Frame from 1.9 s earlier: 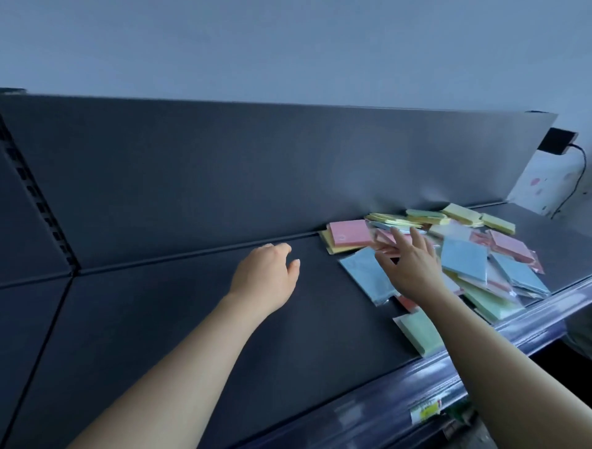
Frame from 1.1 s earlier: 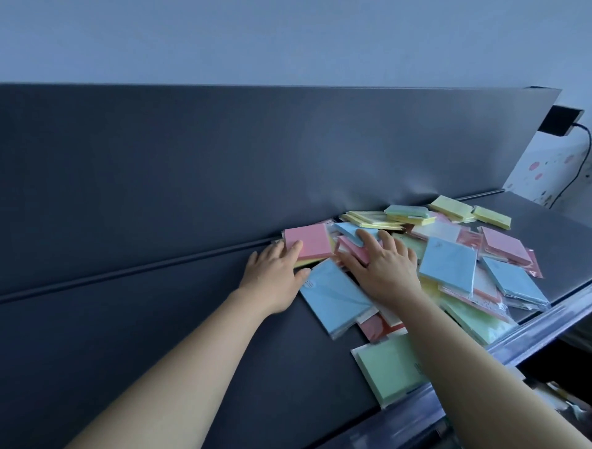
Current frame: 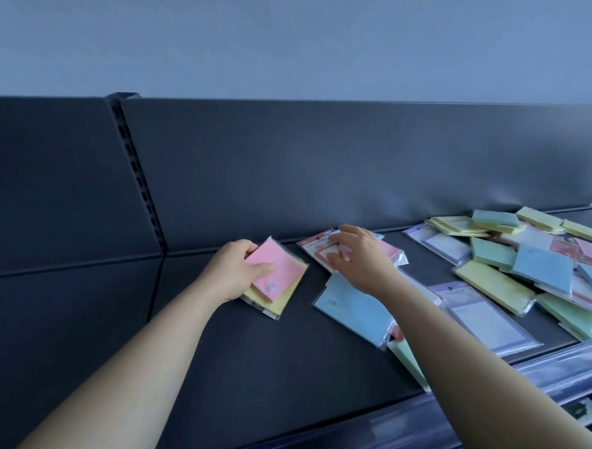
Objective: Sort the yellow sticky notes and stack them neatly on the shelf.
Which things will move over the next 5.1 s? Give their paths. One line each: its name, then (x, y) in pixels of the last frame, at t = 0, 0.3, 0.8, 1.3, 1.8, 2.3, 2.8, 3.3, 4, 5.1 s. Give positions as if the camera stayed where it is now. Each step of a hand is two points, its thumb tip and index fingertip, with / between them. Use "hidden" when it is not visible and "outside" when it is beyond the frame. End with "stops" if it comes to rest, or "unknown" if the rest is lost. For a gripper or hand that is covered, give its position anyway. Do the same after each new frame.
small pink sticky note pad: (273, 268) (255, 273) (194, 268) (120, 293) outside hidden hidden hidden hidden hidden
yellow sticky note pad: (276, 289) (266, 297) (254, 299) (229, 284) (65, 339) outside outside outside outside outside
small blue sticky note pad: (372, 237) (354, 236) stops
pink sticky note pack with hang tab: (389, 253) (375, 254) stops
left hand: (272, 264)/(264, 258) (266, 292)/(239, 265) (198, 278)/(183, 269) (119, 299)/(114, 292) outside unknown
right hand: (330, 252)/(327, 236) (301, 268)/(298, 253) (257, 300)/(272, 283) (232, 282)/(227, 263) (37, 332)/(64, 293) outside outside outside outside outside

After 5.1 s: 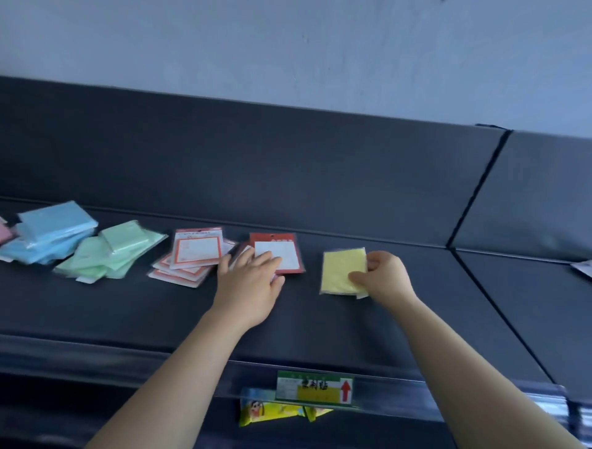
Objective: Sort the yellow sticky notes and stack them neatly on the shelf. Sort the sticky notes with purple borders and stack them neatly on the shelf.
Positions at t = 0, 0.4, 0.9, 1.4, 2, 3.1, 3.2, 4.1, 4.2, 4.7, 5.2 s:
large blue sticky note pad: outside outside outside outside outside (554, 282) (540, 290) (220, 308) (168, 305) (60, 239) (49, 216)
small blue sticky note pad: outside outside outside outside outside outside (586, 278) (313, 269) (276, 265) (171, 221) (113, 198)
left hand: (282, 269)/(282, 252) (287, 257)/(283, 261) (431, 260)/(428, 265) outside outside (539, 281)/(537, 273) (525, 293)/(525, 280) (184, 322)/(193, 305) (126, 323)/(137, 299) (5, 244)/(10, 241) (8, 215)/(7, 227)
right hand: (355, 277)/(358, 267) (361, 271)/(369, 259) (504, 280)/(511, 266) outside outside outside outside (331, 276)/(320, 257) (296, 271)/(285, 253) (184, 221)/(184, 211) (126, 197)/(125, 191)

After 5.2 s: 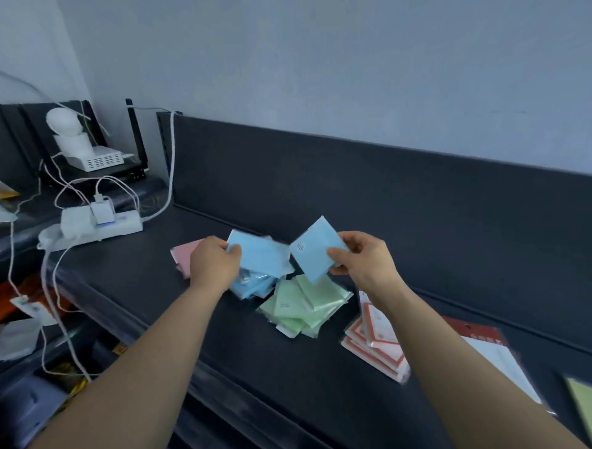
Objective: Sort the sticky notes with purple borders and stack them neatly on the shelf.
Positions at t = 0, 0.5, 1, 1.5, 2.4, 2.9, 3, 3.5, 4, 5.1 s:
large blue sticky note pad: (260, 254) (242, 259) (242, 259) (242, 259) hidden hidden hidden hidden hidden hidden
small blue sticky note pad: (318, 249) (268, 251) (261, 254) stops
left hand: (233, 248)/(233, 260) (223, 241)/(219, 243) (290, 270)/(290, 264) (505, 381)/(492, 370) outside outside outside outside outside outside
right hand: (331, 250)/(330, 244) (280, 248)/(286, 252) (354, 274)/(361, 257) outside unknown

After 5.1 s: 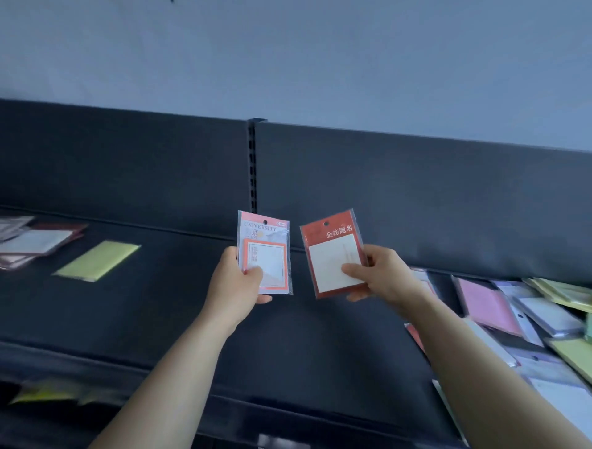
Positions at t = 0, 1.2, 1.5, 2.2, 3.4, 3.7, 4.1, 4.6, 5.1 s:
orange-bordered sticky note pack: (265, 253) outside outside outside stops
red pack of white sticky notes: (334, 254) (57, 227) (44, 239) (30, 244) stops
orange-bordered sticky note pack: (423, 280) (423, 280) (423, 280) (423, 280) (423, 280) (423, 280) (400, 284) (390, 283) (390, 288)
red pack of white sticky notes: (481, 342) (481, 342) (481, 342) (481, 342) (481, 342) (481, 342) (481, 342) (481, 342) (459, 347)
left hand: (252, 268)/(255, 254) outside outside outside (286, 293)/(295, 287) (353, 284)/(351, 274) (378, 281)/(367, 278) (394, 289)/(357, 270) (405, 311)/(351, 280)
right hand: (344, 267)/(341, 260) (47, 226)/(54, 221) (32, 235)/(55, 236) (29, 228)/(60, 213) (387, 346)/(397, 329) (434, 319)/(440, 313) (434, 303)/(439, 317) (452, 304)/(437, 296) (457, 355)/(488, 337)

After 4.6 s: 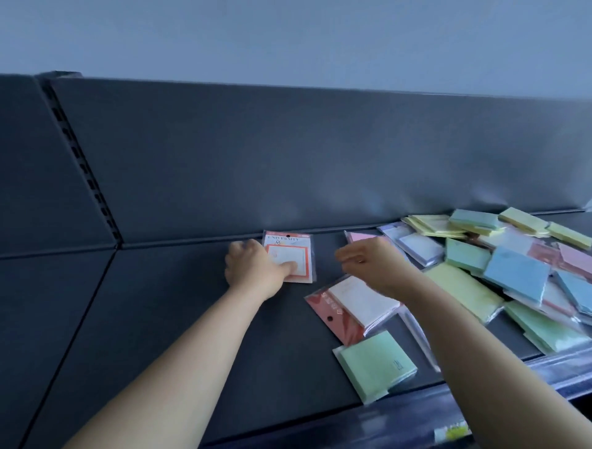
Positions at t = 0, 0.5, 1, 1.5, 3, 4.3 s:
orange-bordered sticky note pack: (289, 256) (287, 261) (233, 253) (81, 283) outside outside
red pack of white sticky notes: (354, 307) (356, 307) (316, 286) (209, 252) outside outside
left hand: (293, 262)/(254, 250) (307, 282)/(250, 262) (225, 277)/(212, 279) (56, 320)/(62, 311) outside outside
right hand: (347, 264)/(333, 259) (355, 313)/(379, 285) (329, 266)/(335, 260) (242, 251)/(238, 194) outside outside

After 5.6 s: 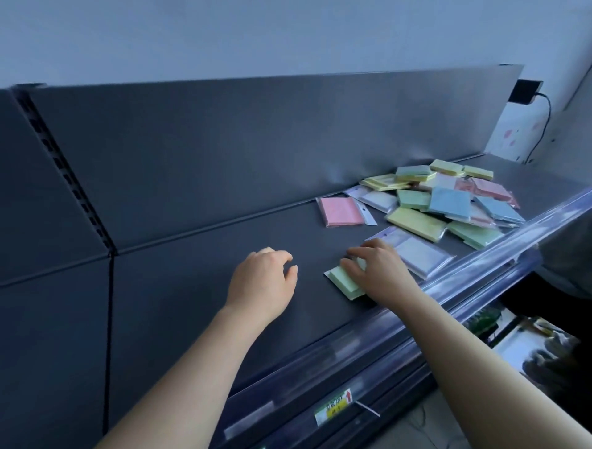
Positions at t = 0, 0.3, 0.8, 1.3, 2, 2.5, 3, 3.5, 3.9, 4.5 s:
green sticky note pad: (346, 280) (353, 272) (324, 263) (196, 303) outside hidden hidden outside hidden hidden
purple-bordered sticky note pack: (416, 253) (399, 243) (394, 252) (281, 244) outside outside outside outside outside outside
left hand: (293, 261)/(290, 256) (356, 269)/(329, 255) (336, 272)/(310, 248) (193, 312)/(151, 289) unknown
right hand: (344, 260)/(344, 258) (390, 248)/(400, 231) (383, 276)/(399, 242) (297, 238)/(292, 229) outside outside outside outside outside outside/(10, 322)

